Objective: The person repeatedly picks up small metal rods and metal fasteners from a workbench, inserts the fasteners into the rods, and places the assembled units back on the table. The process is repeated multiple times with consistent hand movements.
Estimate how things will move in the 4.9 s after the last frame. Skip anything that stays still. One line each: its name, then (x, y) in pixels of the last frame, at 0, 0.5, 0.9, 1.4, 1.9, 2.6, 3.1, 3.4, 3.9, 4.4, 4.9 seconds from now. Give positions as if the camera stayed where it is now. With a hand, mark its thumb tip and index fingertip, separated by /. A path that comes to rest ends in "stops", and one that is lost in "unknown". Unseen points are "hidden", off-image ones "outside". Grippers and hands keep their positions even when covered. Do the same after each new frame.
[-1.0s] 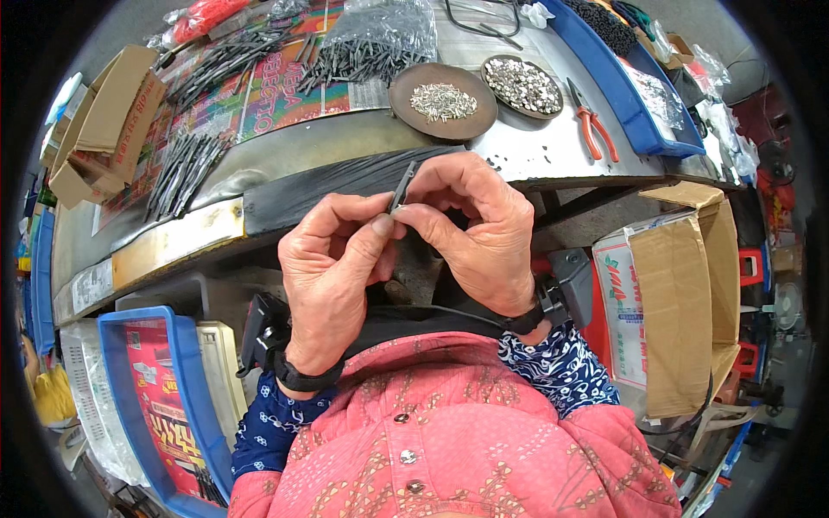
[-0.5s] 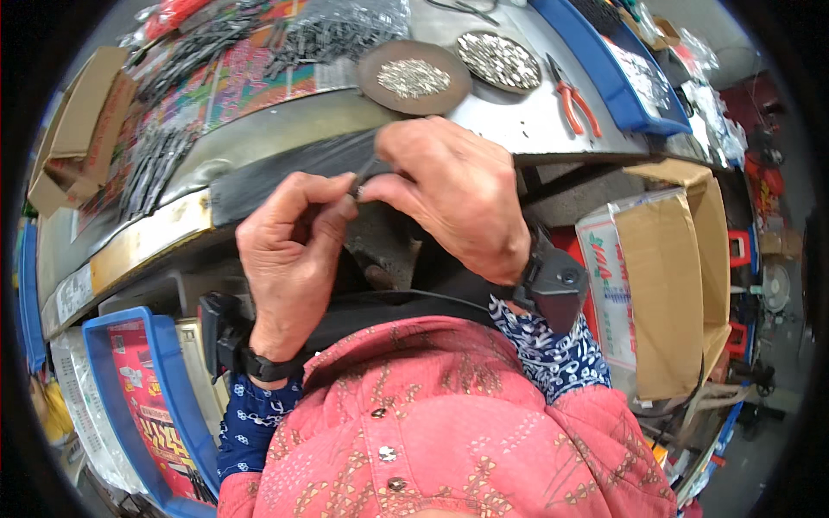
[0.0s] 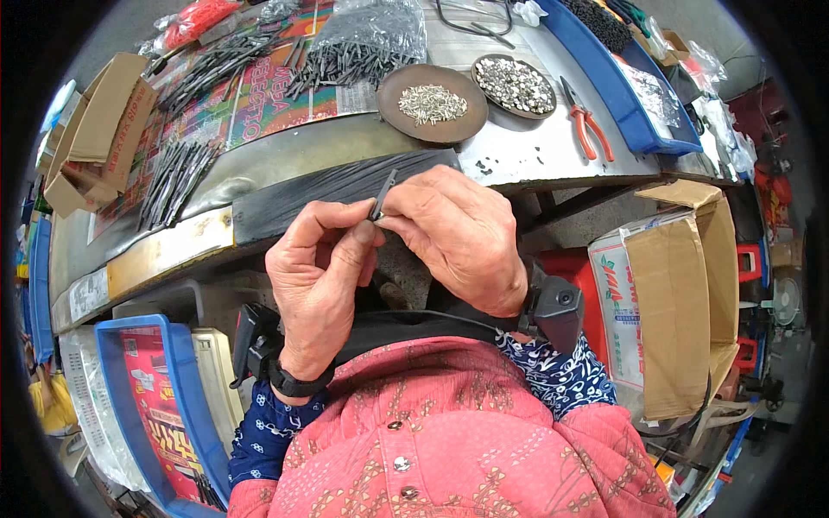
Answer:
thin dark metal rod: (383, 194) (376, 200) (373, 195) (371, 191) (367, 195) (359, 196) (350, 199) (341, 200) (348, 194) (338, 195) (337, 203)
small silver fastener: hidden hidden hidden (368, 212) (368, 215) (356, 216) (348, 217) (340, 218) (337, 219) stops
left hand: (368, 225)/(371, 210) (363, 231)/(364, 215) (359, 228)/(358, 215) (354, 224)/(356, 212) (354, 229)/(357, 213) (347, 227)/(348, 211) (338, 229)/(339, 214) (329, 235)/(330, 217) (333, 237)/(335, 221) (327, 233)/(329, 220) (322, 232)/(316, 220)
right hand: (390, 221)/(390, 205) (381, 222)/(386, 215) (375, 216)/(383, 198) (375, 216)/(381, 203) (373, 221)/(380, 205) (362, 212)/(371, 210) (319, 228)/(343, 144) (313, 239)/(333, 165) (329, 213)/(356, 217) (327, 217)/(352, 216) (335, 205)/(369, 204)

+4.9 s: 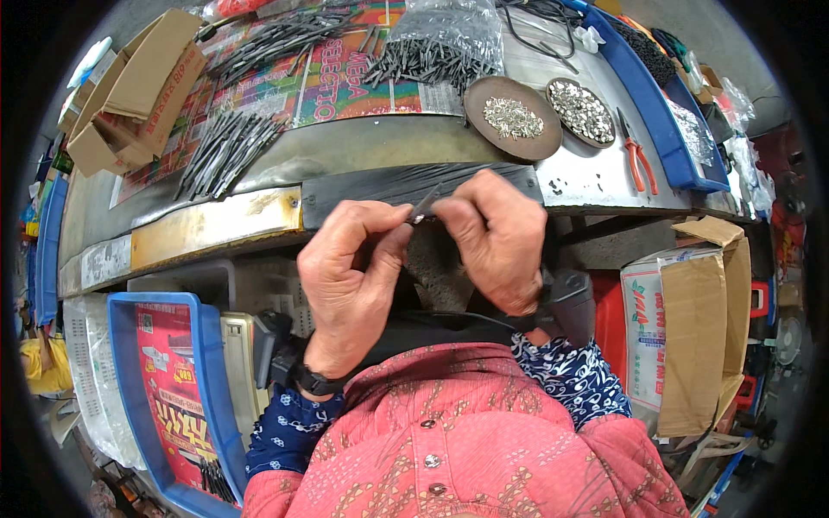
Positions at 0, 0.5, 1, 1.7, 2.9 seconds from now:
thin dark metal rod: (426, 202) (391, 187) (441, 167) (455, 195) (276, 139)
small silver fastener: (420, 218) (427, 198) (433, 179) hidden hidden
left hand: (404, 229)/(401, 215) (359, 214)/(372, 199) (418, 186)/(419, 175) (434, 231)/(437, 214) (260, 158)/(259, 152)
right hand: (428, 203)/(458, 208) (465, 178)/(486, 183) (472, 195)/(487, 190) (434, 219)/(456, 222) (513, 160)/(526, 135)

